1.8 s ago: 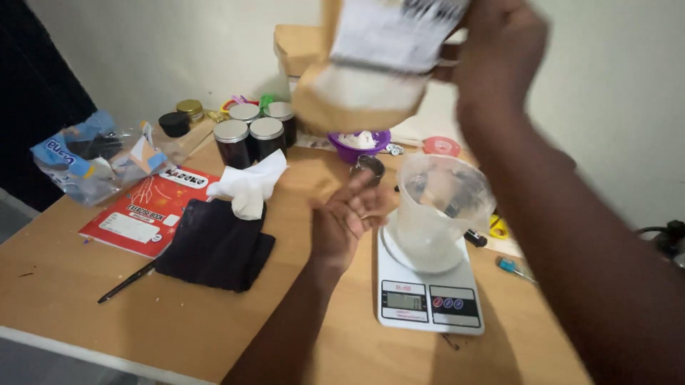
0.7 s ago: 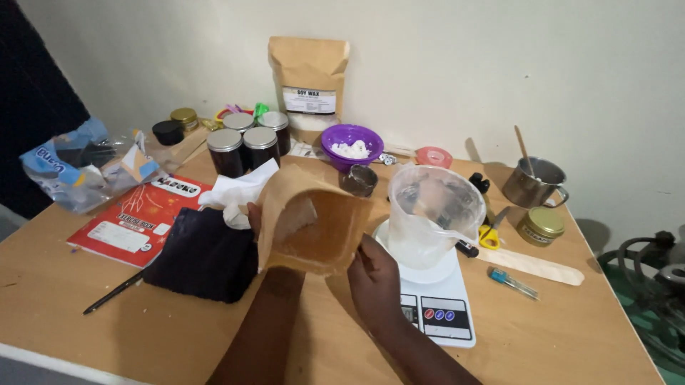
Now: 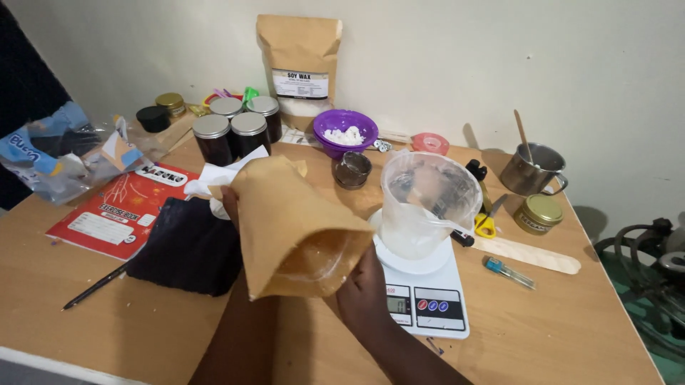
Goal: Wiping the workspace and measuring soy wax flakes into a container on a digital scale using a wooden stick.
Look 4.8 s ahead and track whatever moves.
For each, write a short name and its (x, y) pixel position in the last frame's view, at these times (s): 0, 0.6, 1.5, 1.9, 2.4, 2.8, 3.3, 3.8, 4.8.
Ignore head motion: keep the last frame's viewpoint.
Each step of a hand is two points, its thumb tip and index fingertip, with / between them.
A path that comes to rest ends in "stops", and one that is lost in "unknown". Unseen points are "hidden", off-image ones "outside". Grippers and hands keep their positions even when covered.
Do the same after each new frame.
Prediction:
open kraft paper pouch of soy wax: (298, 227) (295, 216) (293, 209) (290, 209) (298, 212) (290, 205) (276, 165) (277, 195) (268, 203)
wide flat wooden stick: (527, 253) (527, 253) (527, 259) (545, 245) (651, 188) (586, 173) (581, 174) (569, 178) (354, 233)
left hand: (221, 240)/(232, 219) (218, 250)/(220, 234) (241, 196)/(235, 195) (233, 194)/(238, 190) (234, 193)/(241, 179) (209, 198)/(224, 170) (216, 192)/(228, 166) (218, 193)/(232, 169) (230, 222)/(245, 202)
right hand: (325, 258)/(336, 227) (402, 302)/(416, 323) (570, 277)/(577, 277) (609, 246)/(604, 246) (648, 240)/(650, 250) (604, 242)/(615, 240) (598, 241)/(608, 240) (592, 242)/(605, 239) (416, 259)/(416, 257)

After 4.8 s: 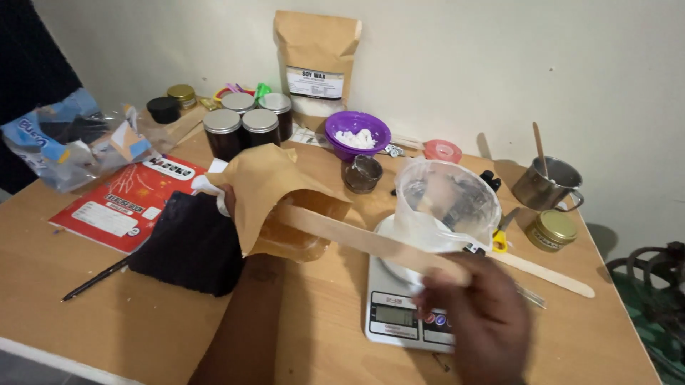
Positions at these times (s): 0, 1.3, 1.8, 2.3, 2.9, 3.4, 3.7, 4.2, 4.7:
open kraft paper pouch of soy wax: (278, 203) (294, 203) (299, 208) (304, 198) (288, 206) (278, 198) (287, 169) (299, 160) (316, 167)
wide flat wooden stick: (375, 244) hidden hidden hidden (320, 220) (309, 210) (319, 187) (337, 185) (346, 179)
left hand: (239, 221)/(255, 201) (264, 176)/(288, 161) (255, 185)/(279, 170) (252, 184)/(282, 165) (267, 183)/(295, 166) (267, 179)/(295, 160) stops
right hand: (435, 274)/(434, 271) (338, 231)/(331, 227) (343, 251)/(332, 256) (355, 256)/(348, 243) (333, 246)/(322, 214) (327, 251)/(324, 212) (341, 236)/(340, 199) (363, 230)/(360, 197) (362, 198)/(356, 180)

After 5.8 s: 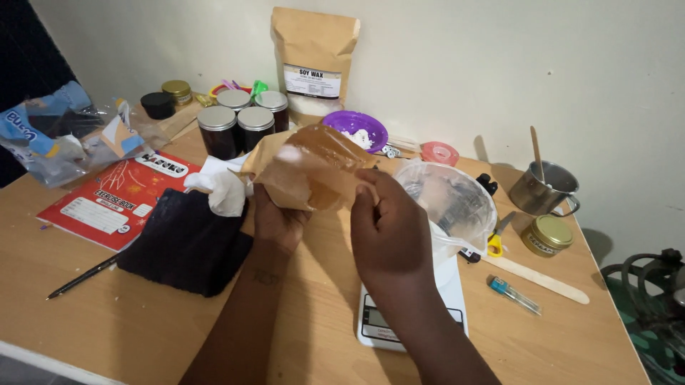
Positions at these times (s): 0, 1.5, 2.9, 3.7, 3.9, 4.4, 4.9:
open kraft paper pouch of soy wax: (308, 168) (319, 170) (322, 159) (321, 157) stops
wide flat wooden stick: (334, 176) (359, 183) (472, 177) (512, 199) (503, 199) (497, 208) (481, 200)
left hand: (251, 163)/(285, 166) (255, 167)/(298, 161) (265, 175)/(297, 162) (262, 174)/(292, 163) stops
right hand: (367, 186)/(360, 174) (416, 182)/(385, 178) (563, 175)/(525, 179) (603, 183)/(561, 196) (588, 180)/(550, 197) (556, 186)/(524, 192) (529, 177)/(508, 191)

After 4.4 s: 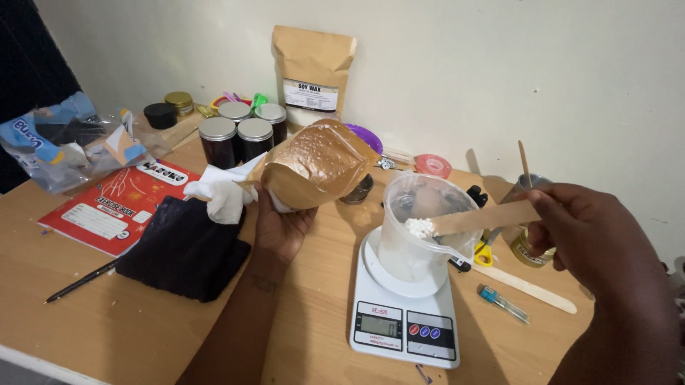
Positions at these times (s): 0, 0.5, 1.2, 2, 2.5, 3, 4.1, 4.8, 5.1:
open kraft paper pouch of soy wax: (316, 165) (317, 165) (317, 165) (319, 180) (317, 192) (314, 191) (310, 192) (312, 184) (311, 176)
wide flat wooden stick: (484, 218) (468, 210) (473, 204) (499, 159) (357, 190) (339, 205) (335, 211) (342, 197) (366, 193)
left hand: (257, 183)/(289, 171) (257, 183)/(289, 172) (260, 182)/(291, 172) (262, 183)/(288, 171) (260, 176)/(291, 170) (257, 184)/(285, 168) (244, 175)/(281, 168) (246, 182)/(283, 174) (243, 182)/(283, 172)
right hand: (538, 198)/(509, 203) (512, 189)/(494, 203) (521, 189)/(507, 196) (640, 152)/(611, 158) (396, 190)/(397, 193) (368, 232)/(352, 227) (372, 219)/(350, 205) (392, 207)/(371, 198) (421, 198)/(400, 191)

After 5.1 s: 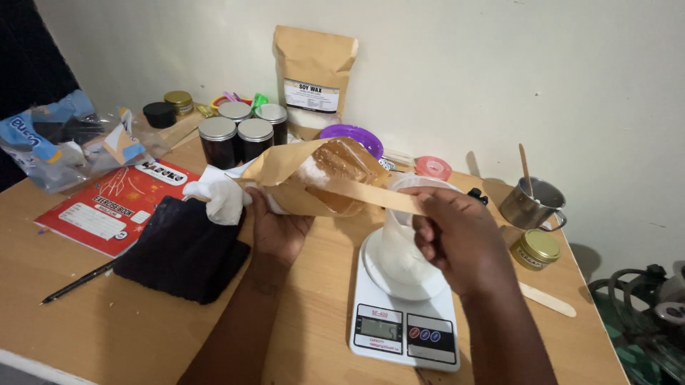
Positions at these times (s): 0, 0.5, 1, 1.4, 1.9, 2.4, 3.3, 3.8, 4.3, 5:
wide flat wooden stick: (369, 194) (404, 193) (432, 191) (464, 192) (509, 200) (495, 216) (482, 211) (486, 204) (490, 204) (493, 200)
left hand: (244, 182)/(284, 172) (254, 187)/(290, 172) (261, 187)/(296, 172) (261, 186)/(297, 175) (257, 186)/(291, 174) stops
right hand: (424, 199)/(403, 192) (462, 192)/(444, 191) (495, 193)/(473, 193) (530, 192)/(507, 193) (588, 200)/(559, 199) (559, 201)/(533, 213) (546, 203)/(518, 203) (552, 200)/(520, 197) (553, 200)/(525, 200) (564, 195)/(535, 193)

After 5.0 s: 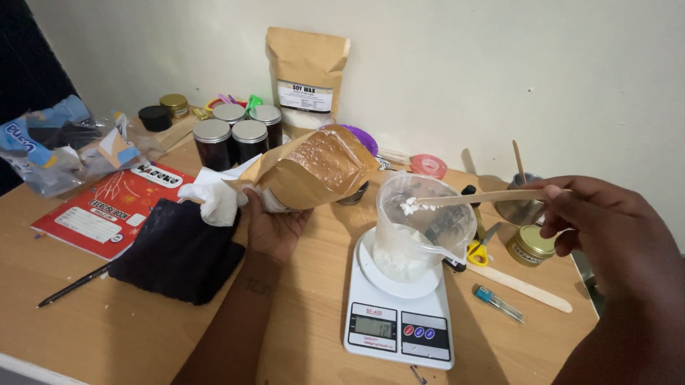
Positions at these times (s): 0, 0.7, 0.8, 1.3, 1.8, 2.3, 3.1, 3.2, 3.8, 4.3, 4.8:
open kraft paper pouch of soy wax: (311, 170) (312, 172) (312, 173) (307, 189) (306, 198) (300, 201) (303, 195) (302, 194) (297, 182) (300, 177) (309, 178)
wide flat wooden stick: (482, 197) (496, 181) (509, 172) (453, 175) (339, 202) (326, 215) (320, 219) (318, 217) (342, 199) (387, 195) (439, 191)
left hand: (245, 188)/(281, 173) (247, 188)/(279, 175) (247, 188)/(281, 175) (242, 188)/(274, 169) (246, 188)/(273, 169) (246, 189)/(277, 172) (247, 186)/(273, 172) (240, 186)/(268, 169) (238, 183)/(269, 174) (247, 189)/(272, 179) (256, 187)/(281, 179)
right hand: (551, 190)/(523, 188) (578, 184)/(555, 178) (600, 180)/(568, 173) (570, 179)/(534, 174) (376, 203)/(357, 200) (352, 232)/(336, 223) (355, 224)/(333, 216) (354, 219)/(336, 223) (401, 204)/(377, 199) (449, 192)/(420, 192) (507, 193)/(474, 185)

